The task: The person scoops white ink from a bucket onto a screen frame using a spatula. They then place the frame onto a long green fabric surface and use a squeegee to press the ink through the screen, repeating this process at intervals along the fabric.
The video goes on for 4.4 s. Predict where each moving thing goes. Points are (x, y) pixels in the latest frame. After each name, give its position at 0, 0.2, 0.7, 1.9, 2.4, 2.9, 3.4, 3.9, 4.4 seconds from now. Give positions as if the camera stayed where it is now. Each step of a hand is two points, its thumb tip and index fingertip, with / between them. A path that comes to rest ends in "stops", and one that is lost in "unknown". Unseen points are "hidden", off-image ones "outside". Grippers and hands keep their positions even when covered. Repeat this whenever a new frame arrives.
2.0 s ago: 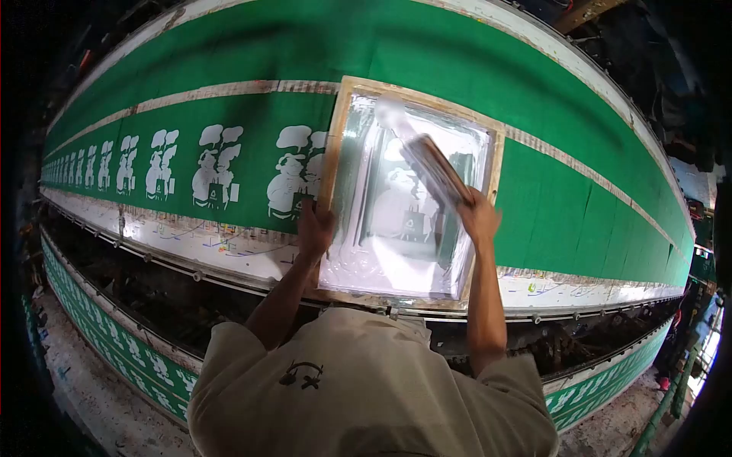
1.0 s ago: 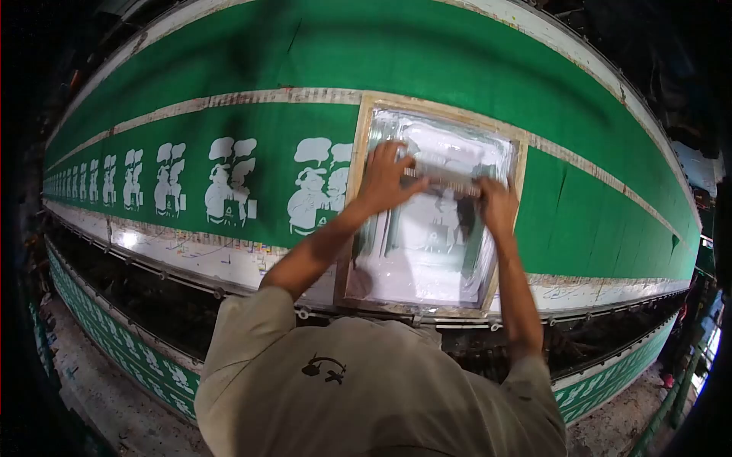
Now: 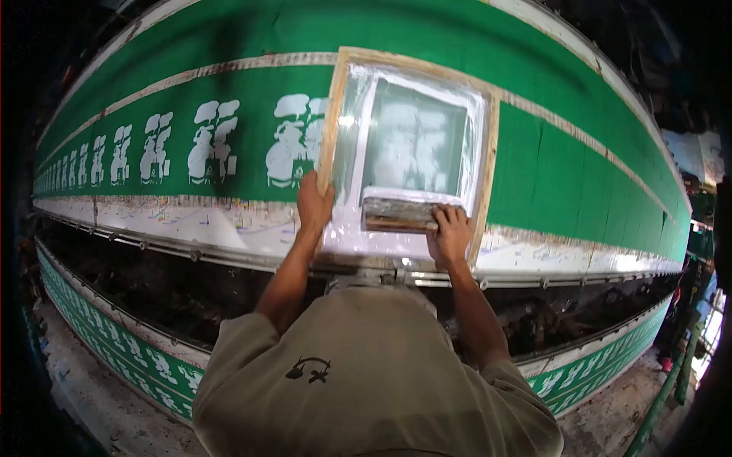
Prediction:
wooden screen printing frame: (408, 154) (411, 152) (483, 162) (513, 180) (504, 174) (512, 174) (552, 191) stops
wooden-handled squeegee: (409, 215) (420, 112) (544, 190) (492, 250) (503, 221) (553, 207) (588, 226) (577, 141) (557, 248)
left hand: (331, 186)/(320, 179) (330, 183)/(316, 171) (429, 174)/(414, 163) (482, 256)/(476, 240) (447, 197)/(433, 191) (467, 190)/(454, 183) (526, 210)/(520, 199) (577, 150)/(569, 140) (547, 254)/(544, 238)
right hand: (434, 229)/(433, 209) (448, 135)/(446, 119) (538, 211)/(539, 203) (506, 254)/(513, 243) (521, 232)/(523, 218) (558, 215)/(561, 203) (586, 240)/(588, 229) (587, 155)/(586, 147) (569, 250)/(572, 243)

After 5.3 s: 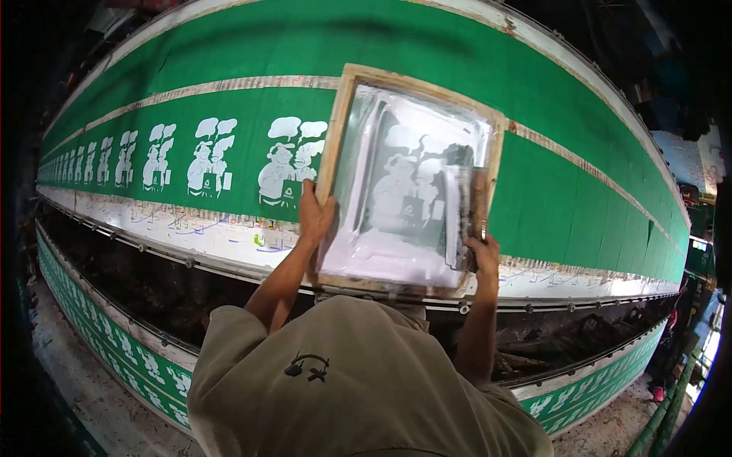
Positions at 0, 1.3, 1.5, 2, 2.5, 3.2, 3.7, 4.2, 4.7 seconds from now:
wooden screen printing frame: (409, 181) (472, 201) (472, 201) (478, 197) (521, 202) (542, 218) stops
wooden-handled squeegee: (468, 217) (478, 259) (479, 276) (497, 188) (573, 235) (570, 213) (541, 279) (544, 273) (577, 229)
left hand: (332, 196)/(318, 188) (460, 266)/(456, 250) (460, 281)/(457, 267) (429, 224)/(418, 215) (492, 217)/(481, 204) (563, 206)/(561, 190) (530, 285)/(530, 271) (509, 237)/(502, 229) (524, 235)/(515, 227)
right hand: (470, 232)/(478, 219) (495, 269)/(501, 258) (498, 281)/(500, 271) (516, 201)/(519, 184) (570, 252)/(572, 241) (574, 225)/(576, 215) (551, 281)/(555, 273) (559, 279)/(559, 269) (579, 247)/(584, 239)

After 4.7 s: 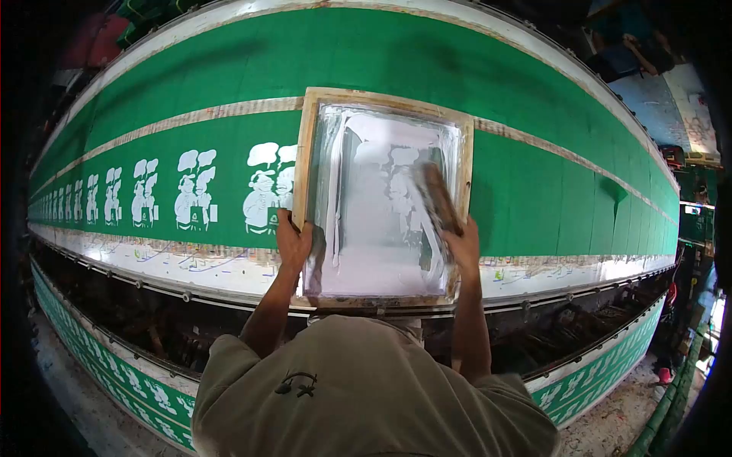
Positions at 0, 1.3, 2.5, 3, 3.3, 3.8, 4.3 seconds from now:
wooden screen printing frame: (383, 194) (474, 205) (500, 204) (532, 213) stops
wooden-handled squeegee: (438, 203) (468, 253) (549, 231) (565, 242) (554, 198) (537, 274) (541, 256)
left hand: (309, 224)/(296, 216) (451, 260)/(444, 247) (455, 221)/(443, 217) (502, 237)/(498, 228) (551, 198)/(545, 185) (531, 283)/(525, 272) (503, 242)/(497, 239)
right hand: (446, 229)/(454, 216) (490, 261)/(490, 250) (547, 245)/(552, 234) (565, 257)/(567, 245) (567, 207)/(566, 198) (549, 273)/(551, 265) (558, 259)/(556, 249)

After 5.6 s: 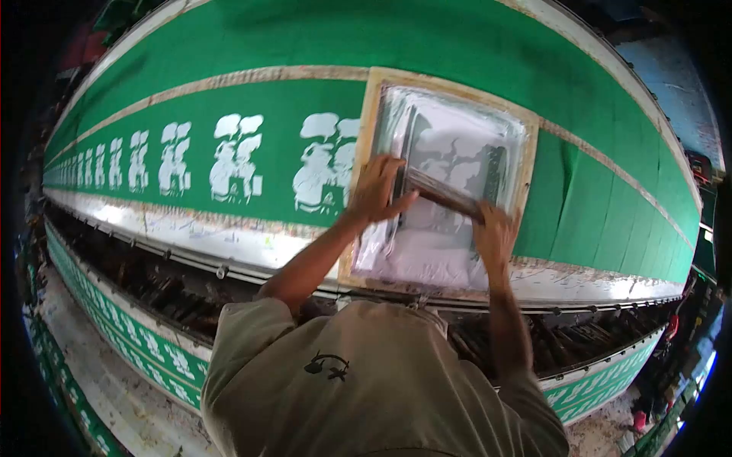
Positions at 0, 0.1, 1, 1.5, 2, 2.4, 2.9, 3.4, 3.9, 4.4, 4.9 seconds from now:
wooden screen printing frame: (443, 183) (443, 183) (440, 194) (445, 185) (532, 206) (524, 203) (524, 203) (516, 199) (525, 202) (574, 220) (571, 220)
wooden-handled squeegee: (446, 198) (459, 139) (427, 279) (486, 180) (576, 247) (542, 221) (517, 272) (521, 281) (569, 212) (609, 257) (610, 184)
left hand: (412, 190)/(403, 168) (436, 136)/(425, 121) (359, 210)/(347, 202) (364, 210)/(352, 195) (479, 229)/(468, 219) (529, 222)/(523, 198) (503, 277)/(499, 264) (468, 223)/(456, 219) (485, 228)/(476, 218) (553, 242)/(550, 234) (607, 184)/(603, 176)
right hand: (478, 221)/(482, 203) (488, 155)/(484, 145) (454, 280)/(453, 274) (501, 213)/(510, 203) (569, 263)/(574, 254) (558, 241)/(562, 228) (535, 275)/(536, 266) (540, 280)/(541, 274) (570, 244)/(579, 230) (603, 271)/(606, 262) (616, 196)/(614, 190)

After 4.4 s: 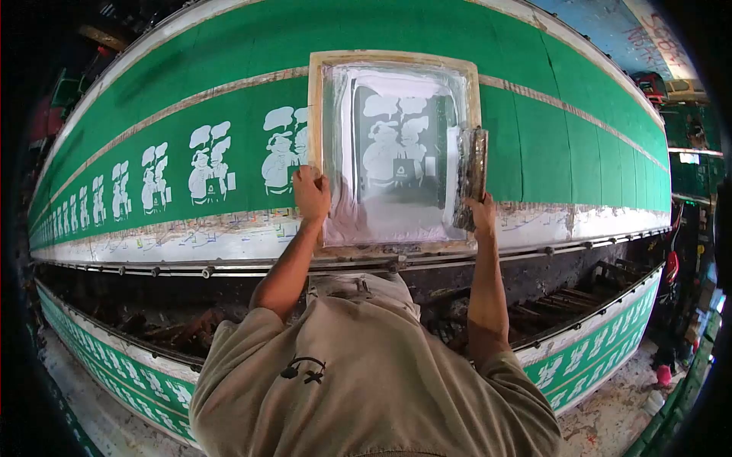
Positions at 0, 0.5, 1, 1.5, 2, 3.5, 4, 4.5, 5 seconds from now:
wooden screen printing frame: (396, 151) (394, 153) (394, 153) (394, 153) (425, 151) (481, 159) (484, 154) (530, 153) (553, 163)
wooden-handled squeegee: (471, 178) (394, 81) (391, 220) (401, 167) (499, 162) (493, 214) (493, 123) (575, 166) (567, 186)
left hand: (326, 177)/(312, 169) (368, 80)/(360, 76) (364, 230)/(358, 217) (324, 183)/(313, 180) (361, 163)/(347, 156) (454, 202)/(443, 197) (434, 176)/(422, 172) (501, 161)/(492, 153) (530, 177)/(523, 167)
right hand: (464, 198)/(475, 187) (427, 94)/(424, 89) (423, 220)/(420, 212) (430, 169)/(426, 158) (496, 183)/(500, 169) (517, 215)/(514, 211) (513, 131)/(511, 121) (575, 185)/(574, 175) (575, 208)/(580, 196)

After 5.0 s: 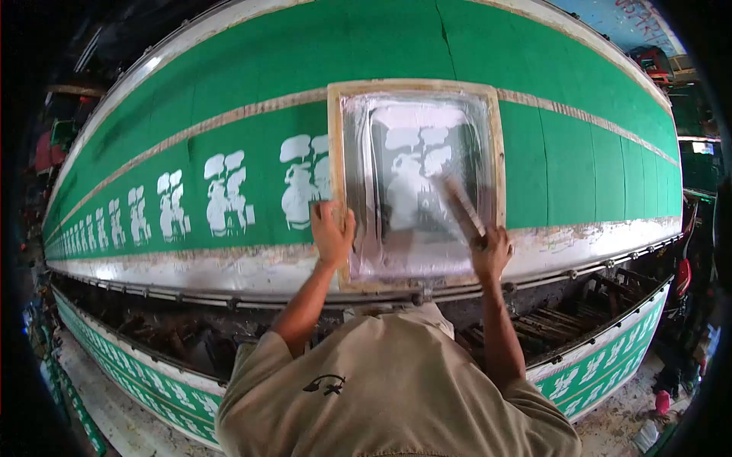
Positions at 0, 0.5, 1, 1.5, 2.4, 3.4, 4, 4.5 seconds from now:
wooden screen printing frame: (417, 183) (419, 176) (422, 183) (417, 179) (478, 172) (416, 182) stops
wooden-handled squeegee: (461, 209) (415, 181) (420, 262) (422, 134) (552, 184) (418, 118) (418, 252) (424, 157)
left hand: (352, 213)/(336, 203) (391, 190)/(382, 177) (349, 212)/(334, 210) (348, 209)/(330, 203) (406, 199)/(392, 198) (397, 127)/(385, 121) (386, 257)/(375, 246) (346, 220)/(331, 215)
right hand: (475, 240)/(484, 222) (445, 186)/(444, 177) (451, 260)/(449, 256) (454, 147)/(453, 134) (552, 211)/(554, 198) (446, 127)/(446, 120) (453, 252)/(449, 244) (456, 162)/(450, 146)

